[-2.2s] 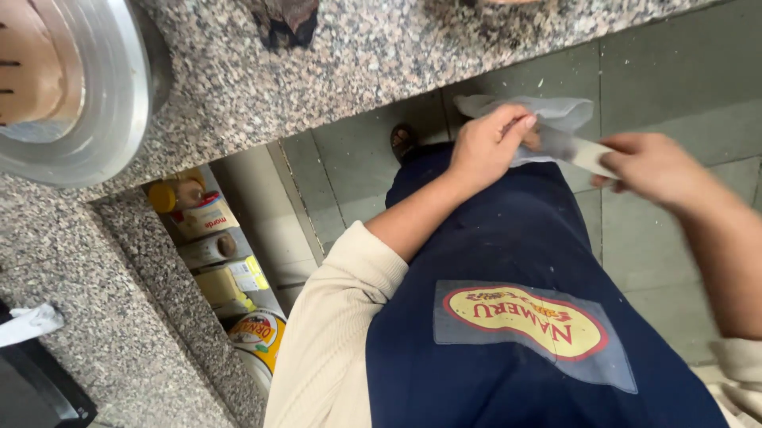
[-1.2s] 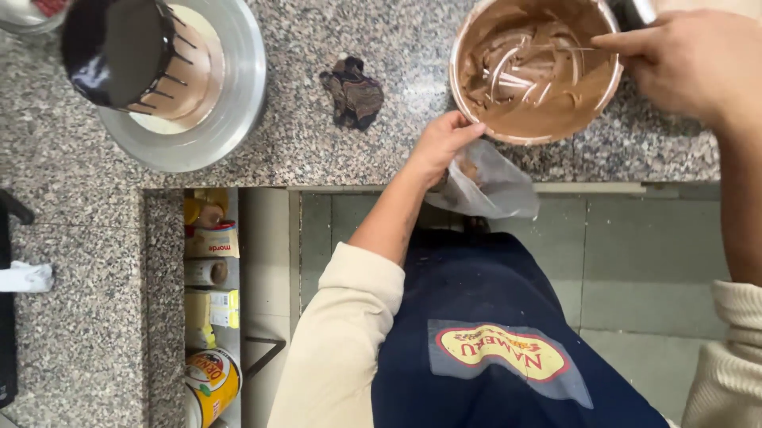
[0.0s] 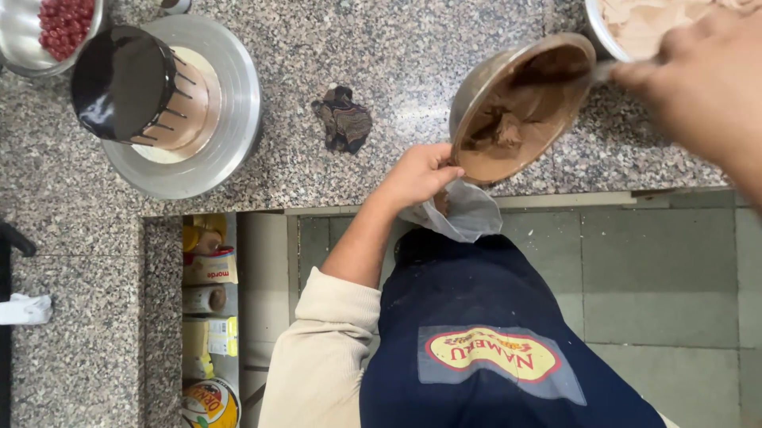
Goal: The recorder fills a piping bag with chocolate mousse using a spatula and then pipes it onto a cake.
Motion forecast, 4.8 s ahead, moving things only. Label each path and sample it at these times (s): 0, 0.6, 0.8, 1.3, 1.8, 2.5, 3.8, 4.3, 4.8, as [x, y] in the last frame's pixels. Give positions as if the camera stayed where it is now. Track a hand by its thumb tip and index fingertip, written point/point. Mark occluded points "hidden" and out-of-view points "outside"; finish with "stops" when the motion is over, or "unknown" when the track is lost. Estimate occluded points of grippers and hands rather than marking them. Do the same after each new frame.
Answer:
metal spatula: [589, 75] [630, 99] [545, 195] [601, 145] [548, 195] [567, 279] [523, 227] [518, 130] [518, 130]
clear piping bag for chocolate mousse: [458, 212] [462, 209] [463, 210] [465, 211] [482, 208] [457, 227] [422, 247] [416, 263] [416, 291]
steel bowl of chocolate mousse: [522, 109] [522, 107] [517, 102] [515, 102] [505, 93] [488, 84] stops
left hand: [460, 174]/[469, 165] [458, 171]/[466, 162] [460, 172]/[469, 161] [460, 172]/[467, 163] [467, 173]/[470, 164] [445, 225]/[443, 220] [392, 247]/[396, 247] [387, 266]/[391, 267] [372, 290]/[378, 289]
right hand: [647, 97]/[616, 81] [668, 131]/[646, 109] [581, 204]/[563, 190] [628, 172]/[614, 154] [571, 211]/[546, 199] [627, 280]/[603, 270] [588, 239]/[573, 221] [592, 147]/[605, 128] [458, 281]/[460, 271]

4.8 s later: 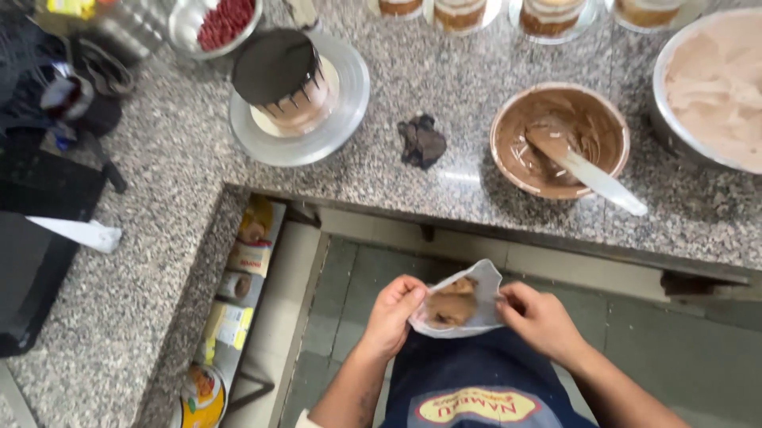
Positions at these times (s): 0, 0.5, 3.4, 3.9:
clear piping bag for chocolate mousse: [457, 302] [452, 274] [678, 56] [660, 95]
left hand: [420, 287]/[424, 289] [413, 302]/[421, 259] [678, 76]/[678, 64] [662, 98]/[643, 110]
right hand: [498, 304]/[500, 296] [501, 297]/[497, 299] [602, 36]/outside [566, 106]/[578, 85]

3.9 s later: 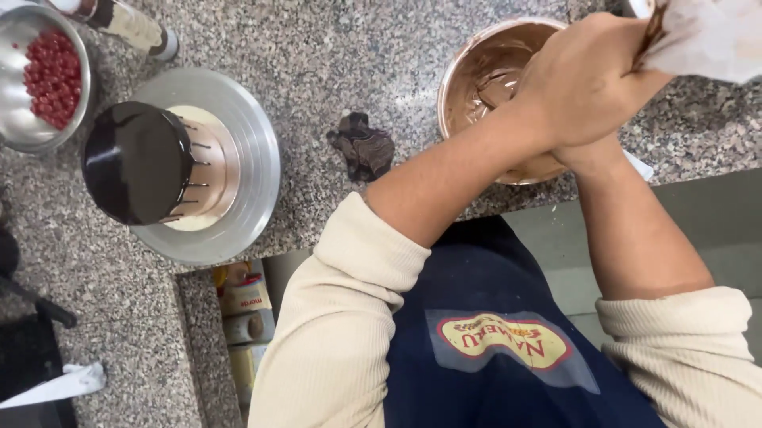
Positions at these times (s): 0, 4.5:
metal cake turntable: [200, 166] [231, 131]
chocolate glazed drip cake: [155, 164] [187, 119]
left hand: [687, 59]/[653, 69] [231, 233]/[247, 218]

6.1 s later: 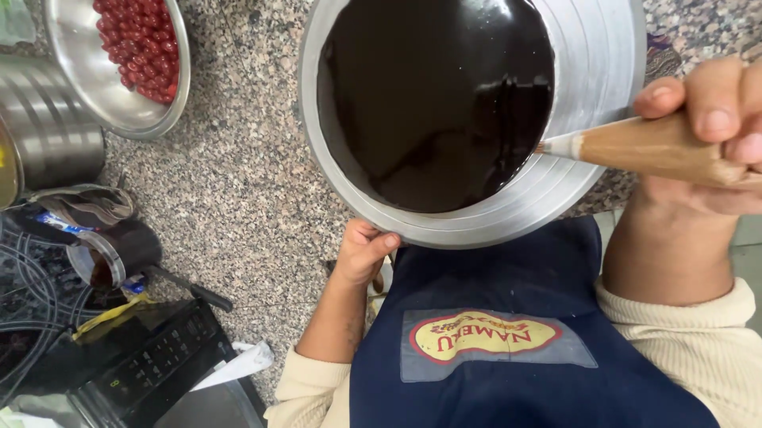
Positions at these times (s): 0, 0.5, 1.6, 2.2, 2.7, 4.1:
clear piping bag for chocolate mousse: [661, 147] [647, 131] [643, 133] [644, 129] stops
chocolate glazed drip cake: [436, 95] [437, 107] stops
left hand: [394, 240]/[406, 219] [388, 240]/[396, 219] [368, 232]/[375, 207] [360, 229]/[370, 203] [354, 226]/[368, 203] [363, 233]/[370, 207]
right hand: outside/[753, 160] [733, 158]/[729, 146] [738, 127]/[724, 134] [741, 123]/[725, 131] [742, 120]/[722, 130] [744, 110]/[724, 124]

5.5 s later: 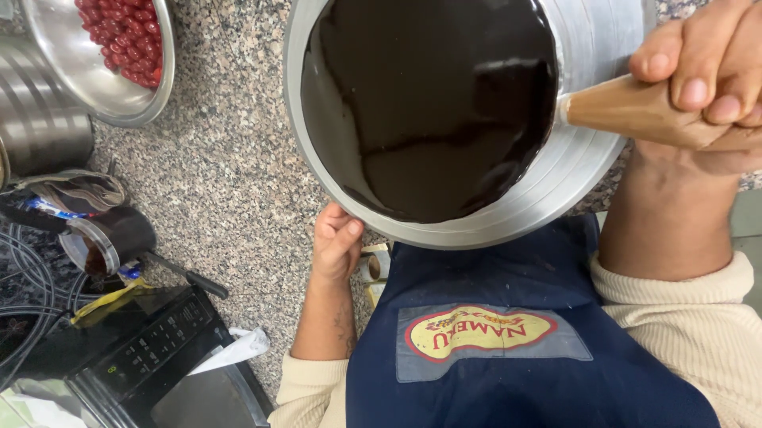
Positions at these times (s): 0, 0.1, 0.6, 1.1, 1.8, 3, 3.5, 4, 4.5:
left hand: [356, 226]/[363, 196] [347, 222]/[357, 195] [349, 220]/[356, 197] [352, 223]/[360, 197] [340, 215]/[352, 197] [353, 224]/[359, 199] [349, 221]/[356, 196] stops
right hand: outside/[741, 118] [761, 118]/[736, 122] outside/[742, 115] outside/[742, 116] outside/[744, 122] outside/[742, 120] outside/[735, 117] outside/[737, 117] outside/[739, 119]

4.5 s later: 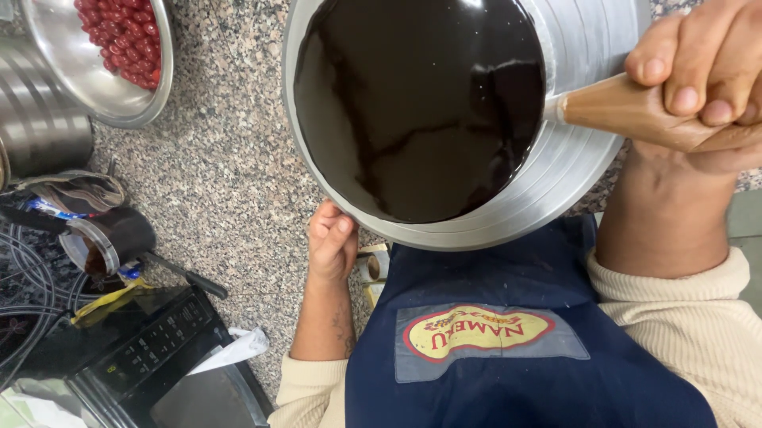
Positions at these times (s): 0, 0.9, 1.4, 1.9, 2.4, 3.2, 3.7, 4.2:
clear piping bag for chocolate mousse: [645, 113] hidden hidden outside [683, 300] outside [735, 274] outside
metal cake turntable: [467, 101] [462, 92] [472, 72] [457, 90] [456, 84] [456, 84] [456, 84] [442, 82]
chocolate glazed drip cake: [419, 100] [424, 85] [436, 56] [413, 84] [438, 65] [438, 65] [438, 65] [415, 50]
left hand: [343, 222]/[353, 198] [373, 228]/[381, 204] [437, 247]/[457, 214] [400, 229]/[405, 206] outside/[615, 370] [445, 391]/[468, 410] [506, 287]/[513, 261] [378, 210]/[383, 188]

